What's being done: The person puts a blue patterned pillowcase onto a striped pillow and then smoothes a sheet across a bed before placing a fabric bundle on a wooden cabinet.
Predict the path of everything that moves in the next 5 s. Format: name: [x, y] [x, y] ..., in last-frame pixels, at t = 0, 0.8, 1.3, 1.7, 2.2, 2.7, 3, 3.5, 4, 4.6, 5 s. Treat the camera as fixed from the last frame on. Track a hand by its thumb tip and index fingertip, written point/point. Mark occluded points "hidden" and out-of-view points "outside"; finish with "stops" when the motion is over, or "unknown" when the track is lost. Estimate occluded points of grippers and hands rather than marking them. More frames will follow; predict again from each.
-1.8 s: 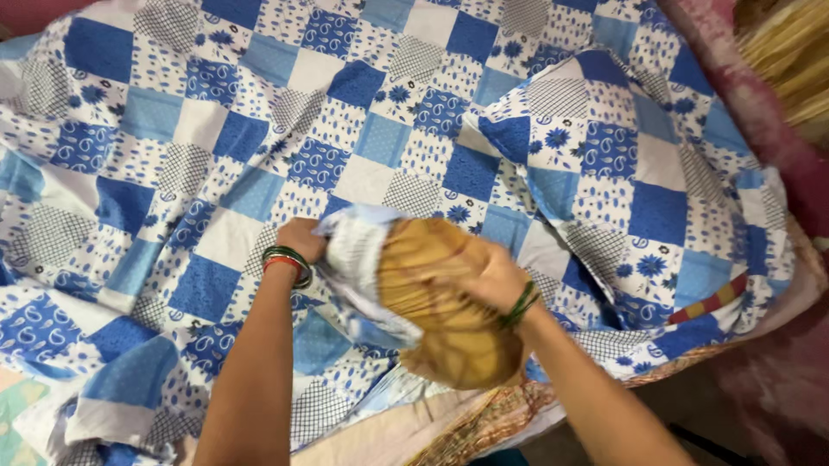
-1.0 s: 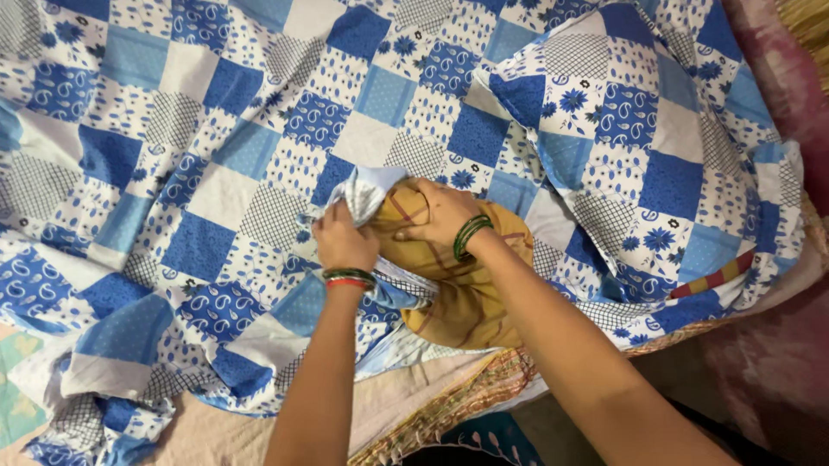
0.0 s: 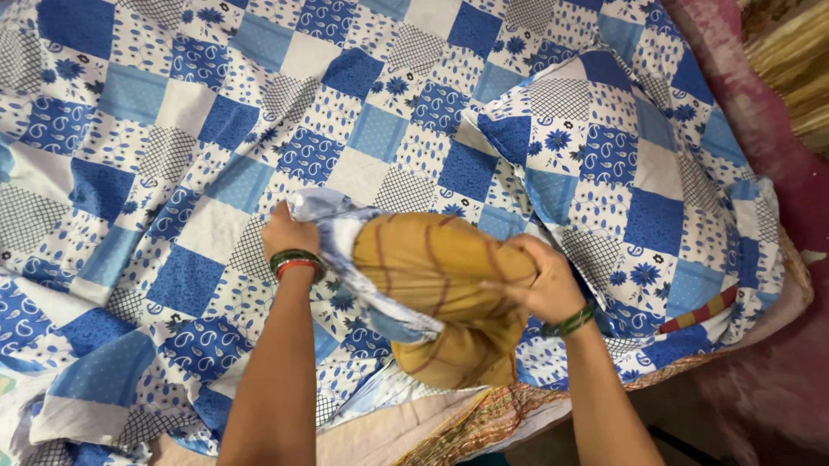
yellow checked pillow: [443, 287] [446, 278] [479, 281] [457, 288] [480, 242] [509, 211] [509, 211] [478, 215] [499, 220] [399, 256] [424, 264]
blue patchwork pillowcase: [339, 249] [368, 263] [378, 227] [392, 181] [349, 247] [389, 247] [400, 249] [273, 309] stops
left hand: [302, 223]/[290, 209] [359, 239]/[348, 233] [392, 248]/[360, 227] [358, 188]/[350, 171] [296, 253]/[282, 233] [380, 266]/[386, 241] [393, 309]/[410, 282] [398, 295]/[378, 330] [439, 272]/[423, 259] [305, 291]/[256, 291] [357, 305]/[313, 309]
right hand: [488, 291]/[503, 254] [486, 247]/[478, 202] [423, 258]/[426, 220] [423, 264]/[426, 223] [520, 166]/[550, 149] [426, 241]/[416, 241] [432, 255]/[419, 259] [508, 254]/[531, 258] [559, 209]/[559, 203] [532, 248]/[561, 241] [520, 259]/[532, 251]

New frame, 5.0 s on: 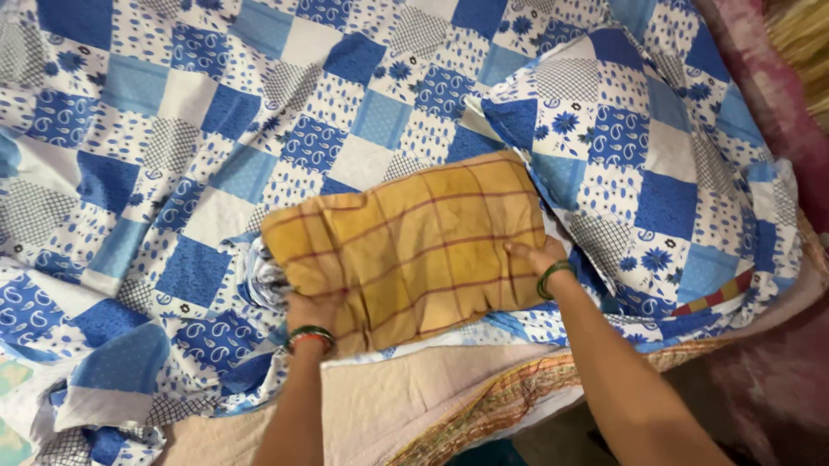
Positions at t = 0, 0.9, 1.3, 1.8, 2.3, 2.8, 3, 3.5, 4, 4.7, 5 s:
yellow checked pillow: [408, 250] [148, 250] [189, 281] stops
red and yellow striped pillow: [715, 296] [715, 296] [715, 296] [715, 296] [715, 296] [715, 296] [571, 302] [568, 292] [563, 277] [537, 267] [496, 280]
blue patchwork pillowcase: [624, 166] [624, 166] [624, 166] [624, 166] [481, 209] [467, 178] [481, 191] [496, 187] [502, 163] [481, 178] [480, 201]
left hand: [345, 293]/[302, 297] [172, 294]/[121, 271] [329, 304]/[319, 268] [484, 322]/[458, 300] [514, 329]/[494, 340] [483, 313]/[473, 322] [490, 309]/[482, 320] [489, 277]/[484, 283] [506, 293]/[487, 283] [459, 272]/[460, 253] [409, 243]/[407, 225]
right hand: [509, 247]/[522, 239] [354, 263]/[369, 240] [446, 296]/[464, 276] [550, 298]/[560, 290] [564, 311]/[576, 302] [560, 295]/[558, 304] [565, 305]/[563, 312] [544, 314]/[537, 312] [501, 324]/[495, 300] [490, 308]/[479, 293] [482, 314]/[475, 301]

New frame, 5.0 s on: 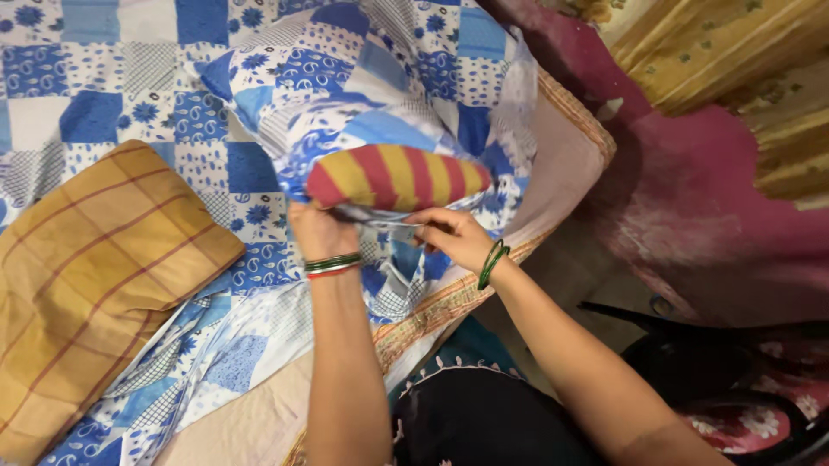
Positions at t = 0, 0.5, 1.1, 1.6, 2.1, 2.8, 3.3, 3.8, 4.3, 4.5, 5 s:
red and yellow striped pillow: [396, 177] [346, 256] [358, 228] [361, 249] [347, 274] [240, 281] [349, 259] [375, 236] [375, 233] [378, 237] [410, 231]
blue patchwork pillowcase: [343, 97] [336, 130] [326, 121] [335, 139] [326, 159] [295, 184] [276, 188] [288, 175] [279, 168] [281, 171] [295, 163]
left hand: [326, 182]/[317, 164] [344, 229]/[345, 225] [389, 186]/[389, 182] [383, 202]/[358, 171] [356, 226]/[360, 214] [356, 262]/[336, 239] [397, 221]/[400, 185] [397, 192]/[384, 162] [386, 189]/[371, 163] [385, 197]/[369, 170] [386, 207]/[371, 177]
right hand: [418, 229]/[410, 221] [385, 249]/[402, 212] [398, 230]/[430, 178] [399, 230]/[427, 196] [380, 250]/[406, 236] [406, 247]/[421, 221] [403, 211]/[415, 191] [422, 221]/[455, 181] [434, 215]/[454, 183] [440, 228]/[453, 187] [502, 231]/[508, 207]

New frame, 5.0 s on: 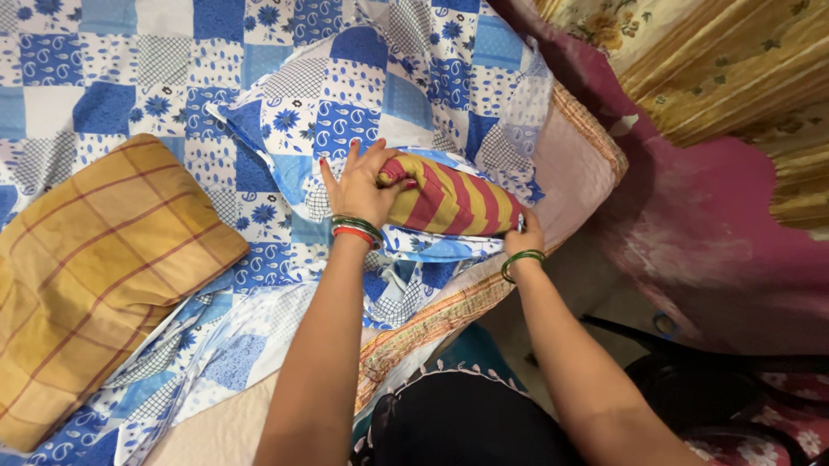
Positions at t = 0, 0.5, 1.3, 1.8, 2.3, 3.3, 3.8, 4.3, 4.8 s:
red and yellow striped pillow: [451, 198] [403, 225] [302, 234] [283, 277] [285, 260] [310, 310] [320, 305] [324, 321] [285, 316]
blue patchwork pillowcase: [350, 114] [358, 135] [369, 141] [379, 177] [377, 159] [372, 166] [363, 161] [350, 170] [310, 174]
left hand: [410, 185]/[399, 153] [336, 235]/[325, 210] [211, 184]/[235, 174] [305, 271]/[269, 285] [349, 282]/[344, 280] [323, 333]/[313, 329] [277, 249]/[227, 235] [281, 252]/[225, 258] [310, 289]/[276, 271]
right hand: [512, 228]/[521, 205] [501, 234]/[502, 228] [401, 295]/[400, 275] [387, 292]/[395, 283] [389, 314]/[405, 267] [424, 272]/[435, 257] [330, 271]/[338, 235] [350, 281]/[362, 250] [244, 266]/[229, 228]

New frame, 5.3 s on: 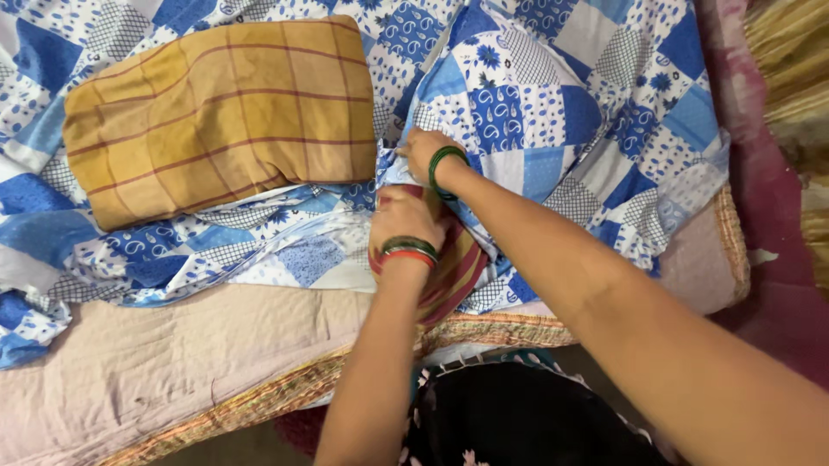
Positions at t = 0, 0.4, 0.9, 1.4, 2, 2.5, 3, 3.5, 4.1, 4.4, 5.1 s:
red and yellow striped pillow: [438, 259] [448, 264] [468, 259] [496, 238] [361, 151] [338, 129] [358, 143] [390, 191] [356, 190] [341, 181] [341, 217]
blue patchwork pillowcase: [499, 127] [512, 134] [530, 122] [524, 106] [507, 115] [504, 129] [519, 135] [523, 155] [518, 139] [501, 128] [505, 141]
left hand: [442, 215]/[379, 192] [448, 244]/[389, 198] [470, 237]/[415, 196] [514, 260]/[496, 224] [336, 165]/[300, 110] [378, 215]/[402, 185] [401, 209]/[419, 190] [363, 224]/[383, 208] [394, 270]/[392, 228] [405, 186]/[396, 131] [409, 170]/[363, 115]
right hand: [412, 152]/[410, 148] [404, 165]/[433, 169] [437, 204]/[414, 166] [515, 109]/[513, 87] [465, 161]/[476, 144] [417, 227]/[436, 217] [426, 227]/[456, 221] [537, 240]/[544, 238] [475, 206]/[499, 180] [450, 144]/[455, 110] [398, 116]/[438, 82]

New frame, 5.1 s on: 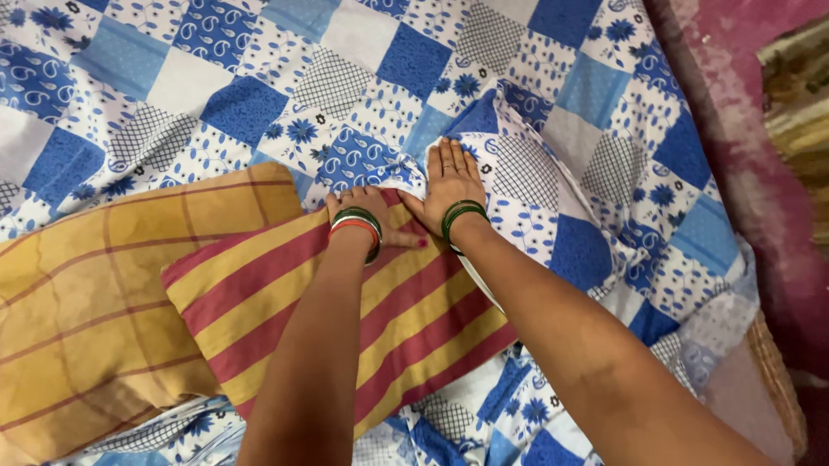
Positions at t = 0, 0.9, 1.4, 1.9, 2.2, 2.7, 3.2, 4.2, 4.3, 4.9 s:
red and yellow striped pillow: [356, 311] [393, 339] [463, 341] [460, 366] [404, 365] [310, 312] [292, 323] [303, 297] [302, 297] [303, 305]
blue patchwork pillowcase: [525, 201] [571, 219] [622, 201] [588, 199] [534, 195] [479, 216] [461, 214] [472, 201] [471, 200] [466, 187]
left hand: [422, 249]/[363, 190] [471, 275]/[465, 258] [547, 326]/[542, 323] [514, 374]/[513, 372] [434, 344]/[433, 339] [432, 328]/[414, 271] [413, 353]/[419, 294] [402, 289]/[417, 245] [403, 289]/[419, 246] [427, 295]/[432, 256]
right hand: [401, 190]/[438, 144] [483, 218]/[492, 190] [616, 206]/[623, 187] [614, 204]/[627, 189] [546, 184]/[554, 170] [473, 295]/[480, 263] [448, 316]/[485, 279] [444, 287]/[484, 243] [448, 282]/[485, 243] [480, 270]/[494, 253]

